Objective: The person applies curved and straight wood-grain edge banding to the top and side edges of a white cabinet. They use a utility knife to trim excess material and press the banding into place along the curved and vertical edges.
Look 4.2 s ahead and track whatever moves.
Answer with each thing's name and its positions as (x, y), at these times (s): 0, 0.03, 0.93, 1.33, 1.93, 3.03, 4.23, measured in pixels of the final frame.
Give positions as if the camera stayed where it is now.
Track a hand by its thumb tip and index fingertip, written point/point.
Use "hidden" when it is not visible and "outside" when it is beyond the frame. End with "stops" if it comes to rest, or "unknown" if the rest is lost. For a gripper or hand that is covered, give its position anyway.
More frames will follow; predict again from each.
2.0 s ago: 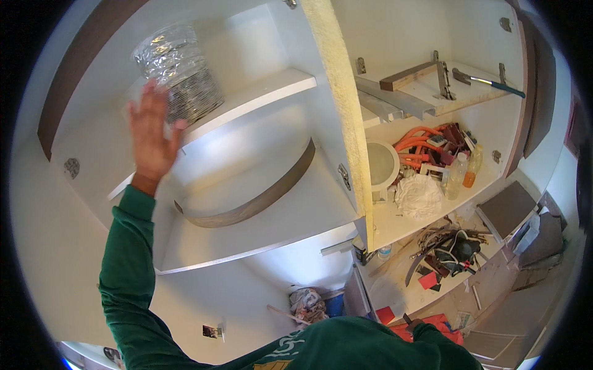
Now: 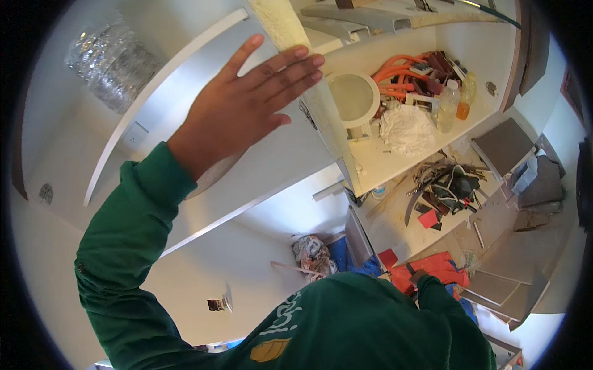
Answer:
wood-grain edge banding strip: (215, 175) (215, 175) (215, 175) (215, 175) (215, 175) (215, 175) (175, 200)
flat dark rectangular metal blade: (410, 269) (410, 270) (409, 274) (407, 269) (404, 263) (261, 162) (258, 170)
left hand: (286, 121)/(323, 76) (286, 121)/(324, 76) (218, 134)/(215, 131) (300, 267)/(294, 270) (286, 314)/(284, 314) (301, 324)/(299, 332) (304, 326)/(304, 334)
right hand: (409, 281)/(412, 281) (410, 280)/(413, 281) (413, 284)/(413, 285) (408, 277)/(410, 279) (399, 273)/(405, 274) (281, 168)/(271, 148) (224, 163)/(223, 151)

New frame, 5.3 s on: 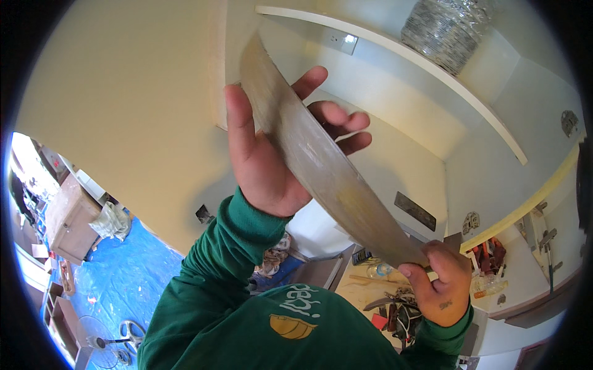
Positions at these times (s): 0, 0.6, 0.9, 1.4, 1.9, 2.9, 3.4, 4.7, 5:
wood-grain edge banding strip: (347, 199) (303, 229) (339, 259) (437, 234) (428, 247) (417, 269) (398, 286) (397, 256) (398, 264)
left hand: (213, 96)/(327, 69) (156, 128)/(282, 87) (334, 240)/(400, 227) (439, 293)/(437, 295) (434, 295)/(435, 292) (443, 215)/(427, 229) (446, 264)/(464, 208) (454, 218)/(460, 208) (478, 212)/(479, 200)
right hand: (405, 268)/(422, 262) (410, 296)/(432, 278) (438, 271)/(432, 274) (472, 239)/(467, 215) (470, 246)/(467, 225) (480, 273)/(426, 249) (414, 267)/(427, 238) (404, 262)/(433, 242) (403, 276)/(406, 260)

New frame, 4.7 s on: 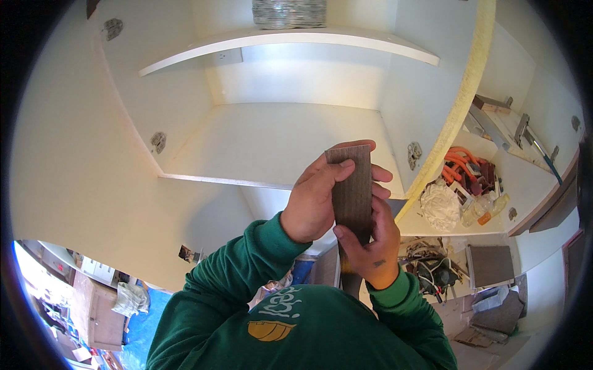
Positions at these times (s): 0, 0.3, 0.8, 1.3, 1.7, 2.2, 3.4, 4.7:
wood-grain edge banding strip: (352, 222) (361, 229) (441, 176) (496, 137) (479, 133) (469, 121) (490, 190) (435, 192)
left hand: (349, 161)/(370, 147) (361, 141)/(380, 127) (503, 47)/(502, 42) unknown
right hand: (338, 227)/(363, 195) (354, 240)/(353, 223) (377, 250)/(377, 243) (455, 210)/(462, 179) (534, 38)/(523, 40) unknown

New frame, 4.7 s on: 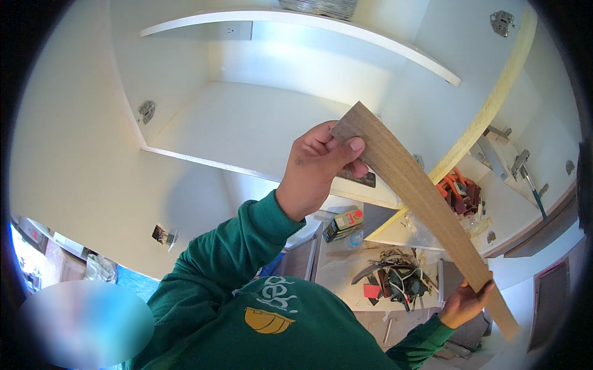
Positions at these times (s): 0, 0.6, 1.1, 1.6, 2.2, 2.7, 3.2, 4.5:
wood-grain edge banding strip: (431, 208) (432, 212) (446, 263) (506, 178) (481, 150) (483, 152) (476, 146) (475, 142)
left hand: (357, 139)/(361, 132) (357, 141)/(357, 116) (301, 245)/(302, 232) (504, 83)/(489, 83) unknown
right hand: (493, 286)/(492, 272) (492, 289)/(490, 274) (525, 275)/(521, 264) (534, 141)/(524, 129) (556, 79)/(544, 86) unknown

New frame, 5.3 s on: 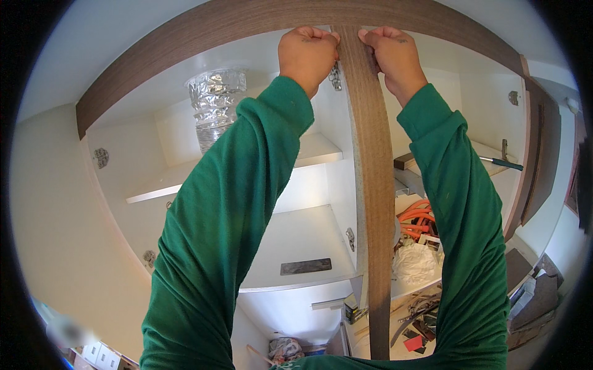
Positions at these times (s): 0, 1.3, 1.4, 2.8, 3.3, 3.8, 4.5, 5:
left hand: (338, 37)/(332, 42) (336, 32)/(330, 43) (336, 31)/(330, 43) (343, 48)/(339, 55) (341, 47)/(333, 50) stops

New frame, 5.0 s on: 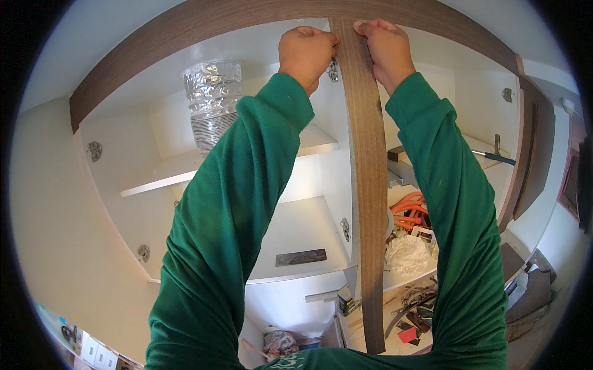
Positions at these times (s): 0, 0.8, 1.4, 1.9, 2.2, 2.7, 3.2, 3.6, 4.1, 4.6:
wood-grain edge banding strip: (372, 183) (375, 186) (389, 187) (373, 186) (372, 187) (370, 183) (367, 182) (364, 191) (363, 197) (368, 198)
left hand: (337, 37)/(332, 41) (342, 21)/(329, 27) (358, 19)/(352, 28) (344, 103)/(342, 104) (357, 178)/(356, 178) (363, 213)/(360, 210) (359, 211)/(357, 210) stops
right hand: (355, 24)/(360, 28) (357, 23)/(361, 28) (386, 58)/(385, 66) (386, 146)/(388, 156) (383, 145)/(383, 155) (381, 145)/(381, 153) (379, 154)/(380, 161) (376, 159)/(377, 164) (377, 158)/(377, 160) (380, 208)/(380, 211)

